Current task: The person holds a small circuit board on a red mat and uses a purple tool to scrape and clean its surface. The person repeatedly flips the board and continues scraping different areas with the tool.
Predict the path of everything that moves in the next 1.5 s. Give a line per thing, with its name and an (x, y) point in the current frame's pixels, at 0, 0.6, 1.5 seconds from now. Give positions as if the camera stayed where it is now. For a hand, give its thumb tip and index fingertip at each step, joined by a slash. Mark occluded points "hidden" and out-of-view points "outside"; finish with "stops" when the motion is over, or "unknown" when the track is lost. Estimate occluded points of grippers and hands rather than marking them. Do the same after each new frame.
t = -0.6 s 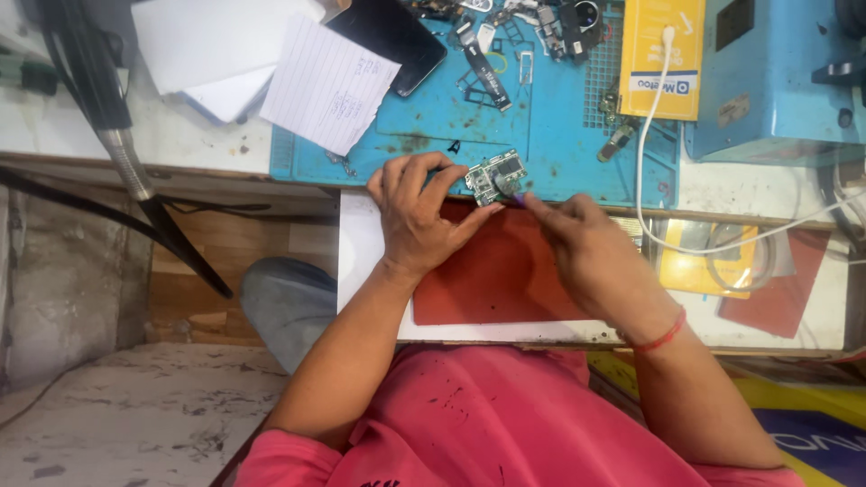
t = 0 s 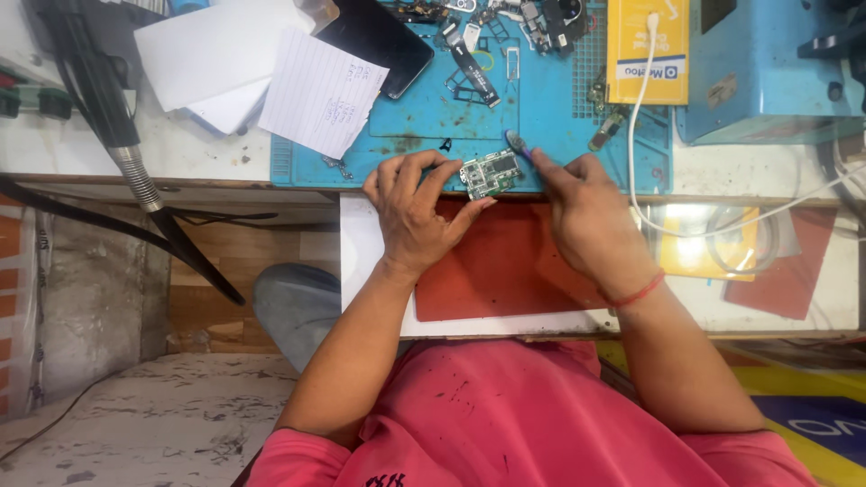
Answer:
purple cleaning brush: (525, 152) (500, 176) (533, 193)
right hand: (544, 203)/(520, 168) (538, 208)/(515, 171) (545, 227)/(534, 190)

